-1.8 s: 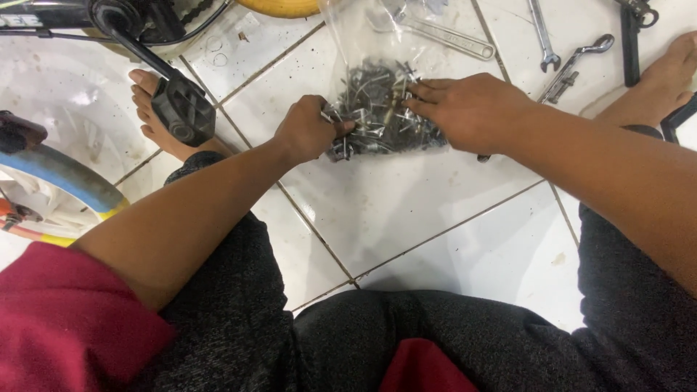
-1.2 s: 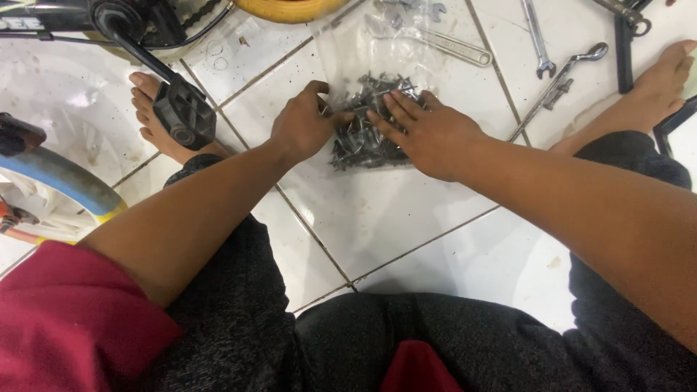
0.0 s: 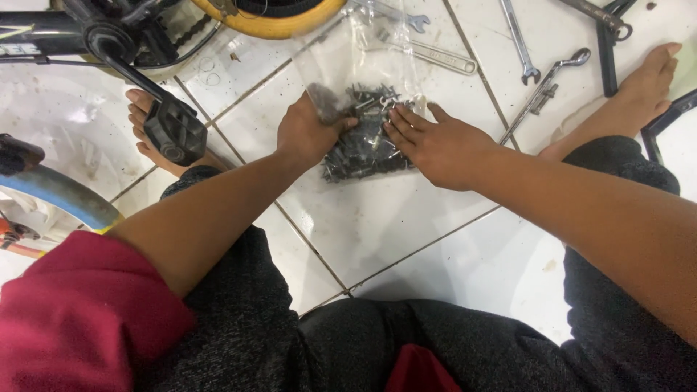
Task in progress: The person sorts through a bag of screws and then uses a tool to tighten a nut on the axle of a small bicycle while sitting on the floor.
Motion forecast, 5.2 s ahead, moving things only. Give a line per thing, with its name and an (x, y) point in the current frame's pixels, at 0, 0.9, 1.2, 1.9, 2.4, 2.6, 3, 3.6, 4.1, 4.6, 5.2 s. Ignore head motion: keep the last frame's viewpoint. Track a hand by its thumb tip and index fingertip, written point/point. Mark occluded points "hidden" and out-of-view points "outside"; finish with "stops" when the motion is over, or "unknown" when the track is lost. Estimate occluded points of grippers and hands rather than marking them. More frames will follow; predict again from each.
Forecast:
clear plastic bag of screws: (365, 118) (369, 129) (369, 132) (366, 132) (361, 122) (361, 123) (364, 126) (407, 160) (412, 160) (393, 149) (384, 143)
left hand: (358, 124)/(326, 105) (366, 157)/(338, 104) (356, 154)/(336, 112) (350, 129)/(321, 75) (344, 111)/(314, 69) (345, 117)/(315, 69) (335, 116)/(325, 140) (349, 200)/(451, 218) (365, 181)/(377, 174) (398, 198)/(426, 196) (351, 170)/(365, 155)
right hand: (422, 160)/(392, 134) (431, 174)/(393, 149) (419, 161)/(384, 144) (421, 165)/(382, 150) (443, 109)/(441, 108) (410, 99)/(428, 44) (409, 127)/(407, 45) (441, 220)/(459, 230) (438, 221)/(416, 213) (459, 184)/(442, 192) (406, 164)/(396, 128)

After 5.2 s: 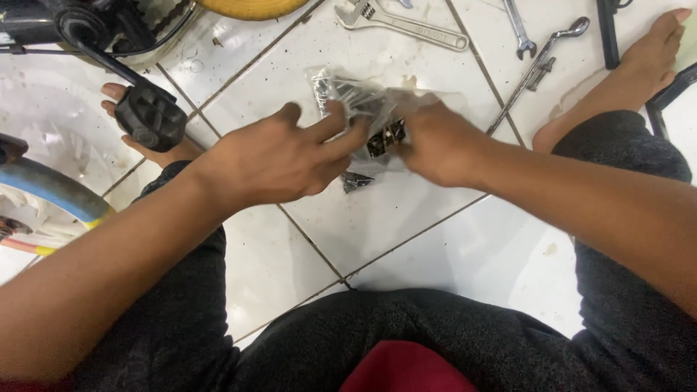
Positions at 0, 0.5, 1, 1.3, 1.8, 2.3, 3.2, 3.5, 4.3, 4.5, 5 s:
clear plastic bag of screws: (365, 125) (357, 128) (354, 131) (349, 129) (349, 128) (351, 128) (353, 131) (352, 131) (353, 135) (350, 132) (353, 147)
short red-handled screwdriver: hidden hidden hidden hidden hidden hidden (502, 286) (502, 286) (437, 168) (423, 150) (369, 81)
left hand: (329, 153)/(343, 138) (297, 137)/(301, 139) (308, 135)/(303, 115) (304, 120)/(297, 120) (300, 132)/(291, 122) (296, 132)/(289, 131) (297, 143)/(294, 142) (300, 146)/(297, 150) (265, 146)/(272, 147) (266, 148)/(272, 146) (292, 158)/(292, 140)
right hand: (390, 147)/(379, 111) (412, 149)/(381, 139) (405, 159)/(362, 128) (398, 157)/(370, 142) (397, 160)/(365, 137) (396, 152)/(376, 138) (374, 141)/(384, 156) (369, 143)/(374, 160) (431, 208)/(424, 208) (467, 179)/(431, 180) (432, 111)/(429, 95)

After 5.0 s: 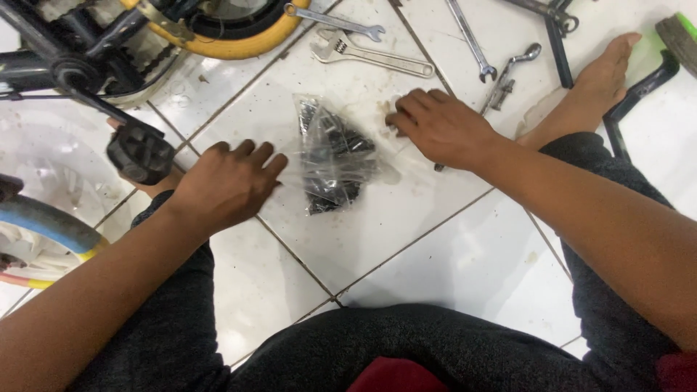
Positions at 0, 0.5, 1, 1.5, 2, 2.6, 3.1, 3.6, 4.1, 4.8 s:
short red-handled screwdriver: (328, 116) (209, 5) (150, 3) (85, 32) (78, 46) (72, 58) (83, 59) (67, 57) (77, 57) (77, 53)
small metal clamp bracket: (166, 22) (166, 22) (152, 17) (172, 7) (157, 10) stops
left hand: (273, 183)/(272, 167) (252, 138)/(249, 132) outside (164, 1)/(167, 18) (154, 11)/outside (152, 10)/outside (153, 10)/outside stops
right hand: (404, 132)/(400, 118) (268, 28)/(273, 2) (222, 17)/(230, 7) (176, 39)/(182, 16) (171, 47)/(186, 28) (172, 54)/(179, 30) (174, 52)/(186, 28) (166, 47)/(177, 25) (173, 48)/(180, 27) (182, 13)/(166, 42)

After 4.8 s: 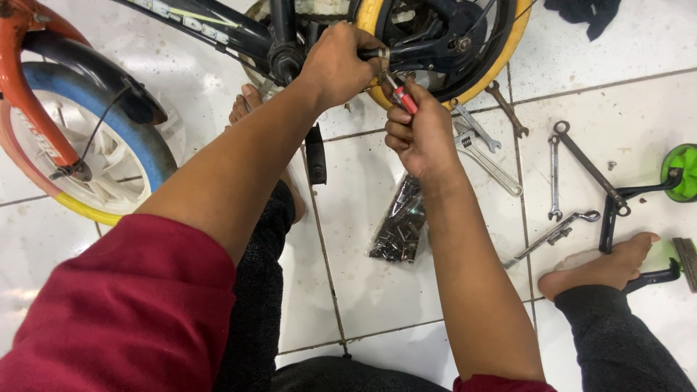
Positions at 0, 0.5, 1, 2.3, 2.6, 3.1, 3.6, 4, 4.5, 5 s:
short red-handled screwdriver: (402, 96) (408, 98) (394, 104) (386, 93) (388, 99) (383, 97) (390, 101) (389, 104) (385, 102) (400, 104)
right hand: (410, 77)/(386, 88) (390, 77)/(397, 86) (389, 91)/(381, 97) (379, 85)/(383, 85) (400, 70)/(379, 89) (396, 76)/(368, 89) (396, 79)/(385, 86) (384, 77)/(385, 81) (379, 77)/(381, 81) (414, 81)/(385, 90)

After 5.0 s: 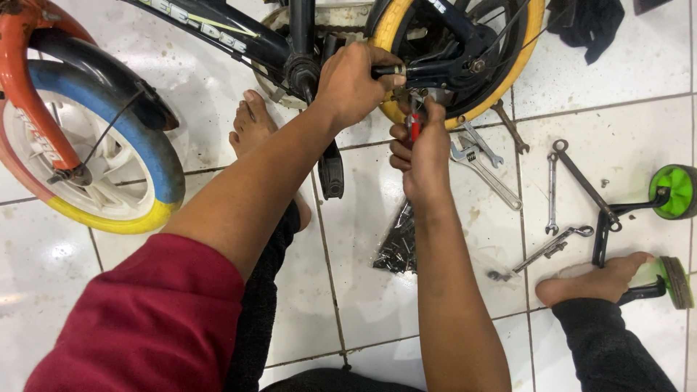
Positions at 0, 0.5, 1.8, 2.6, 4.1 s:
short red-handled screwdriver: (415, 121) (433, 119) (421, 117) (415, 130) (401, 115)
left hand: (403, 78)/(398, 62) (408, 77)/(395, 62) (397, 123)/(394, 65) (397, 106)/(393, 68) (380, 103)/(391, 69)
right hand: (430, 99)/(400, 106) (416, 107)/(428, 102) (408, 116)/(402, 98) (411, 124)/(415, 120) (395, 115)/(400, 115)

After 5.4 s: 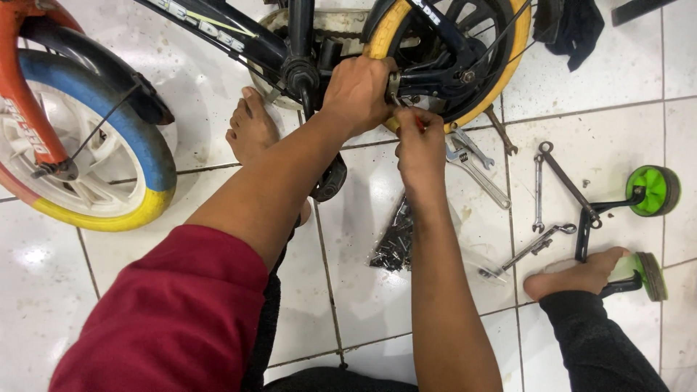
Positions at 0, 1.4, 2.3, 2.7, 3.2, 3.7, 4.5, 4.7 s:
short red-handled screwdriver: (412, 119) (416, 112) (408, 116) (415, 119) (411, 115) (407, 119) (405, 122) (398, 123)
right hand: (402, 108)/(405, 111) (409, 98)/(416, 122) (398, 129)/(419, 113) (406, 104)/(422, 121) (402, 106)/(410, 112) (399, 107)/(399, 114) (410, 108)/(404, 123) (409, 98)/(389, 127)

